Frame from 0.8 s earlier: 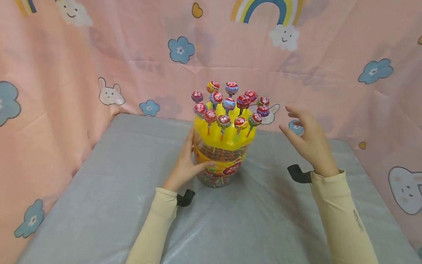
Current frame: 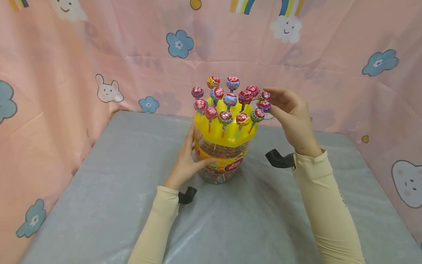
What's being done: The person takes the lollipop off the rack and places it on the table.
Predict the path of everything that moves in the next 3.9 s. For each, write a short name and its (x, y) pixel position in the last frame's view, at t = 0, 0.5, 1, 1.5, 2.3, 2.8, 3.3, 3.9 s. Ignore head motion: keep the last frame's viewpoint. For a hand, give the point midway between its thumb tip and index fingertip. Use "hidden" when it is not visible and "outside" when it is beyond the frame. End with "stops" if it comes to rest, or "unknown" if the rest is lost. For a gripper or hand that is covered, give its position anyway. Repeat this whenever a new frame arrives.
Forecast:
green lollipop with green stick: (265, 97) (266, 93) (276, 91) (287, 114) (278, 150) (271, 168) (269, 173) (266, 174)
right hand: (269, 98) (270, 93) (281, 91) (292, 111) (283, 146) (275, 164) (272, 169) (273, 170)

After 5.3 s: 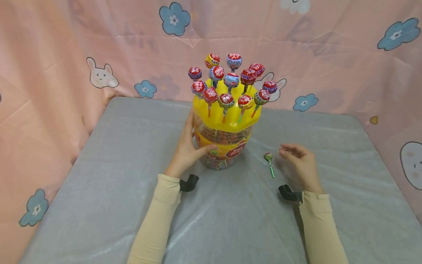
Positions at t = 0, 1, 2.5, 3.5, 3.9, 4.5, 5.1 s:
purple lollipop with yellow stick: (270, 88) (270, 88) (269, 88) (277, 84) (286, 90) (297, 101) (303, 122)
right hand: (285, 149) (281, 126) (269, 100) (275, 95) (283, 100) (294, 111) (302, 130)

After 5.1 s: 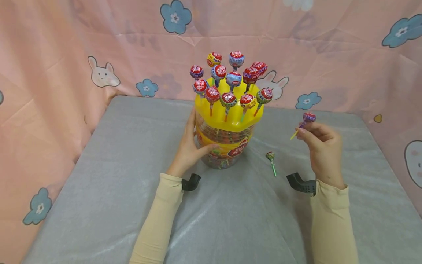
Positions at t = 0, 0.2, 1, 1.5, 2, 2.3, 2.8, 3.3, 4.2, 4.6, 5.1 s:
purple lollipop with yellow stick: (306, 121) (304, 128) (294, 148) (283, 159) (281, 159) stops
right hand: (305, 129) (304, 136) (295, 153) (286, 163) (287, 162) (286, 163) (286, 162) (290, 159) (293, 140) (285, 128) (273, 113)

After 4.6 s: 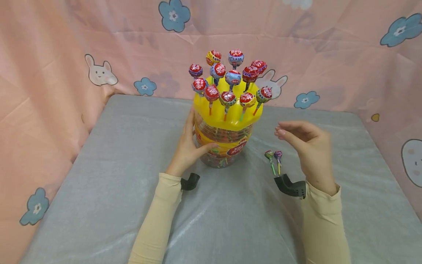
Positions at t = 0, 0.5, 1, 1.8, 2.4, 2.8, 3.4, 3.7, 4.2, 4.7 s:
green lollipop with orange stick: (263, 96) (263, 96) (263, 96) (262, 96) (267, 96) (276, 92) (292, 106) (303, 112) (307, 127) (306, 142)
right hand: (284, 127) (272, 112) (264, 108) (262, 108) (265, 105) (272, 105) (289, 118) (299, 123) (305, 137) (305, 149)

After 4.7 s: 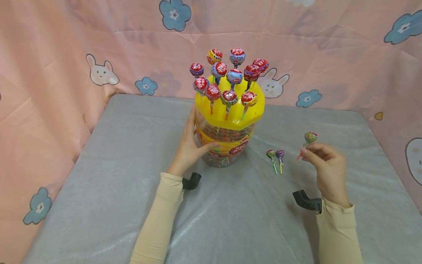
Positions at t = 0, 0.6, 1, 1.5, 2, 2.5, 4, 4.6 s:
green lollipop with orange stick: (309, 141) (300, 151) (292, 156) (289, 157) (289, 158) (290, 159) (286, 162) (286, 162)
right hand: (307, 149) (301, 158) (293, 163) (294, 163) (294, 163) (293, 163) (292, 127) (275, 102)

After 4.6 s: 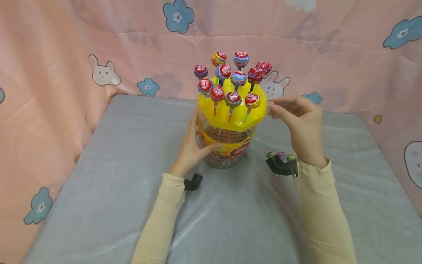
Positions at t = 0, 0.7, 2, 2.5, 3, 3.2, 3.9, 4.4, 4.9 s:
red lollipop with yellow stick: (264, 68) (264, 69) (266, 67) (277, 66) (296, 73) (298, 79) (303, 107) (307, 125) (310, 143)
right hand: (277, 104) (268, 85) (264, 80) (274, 78) (289, 87) (293, 92) (298, 116) (303, 132) (307, 148)

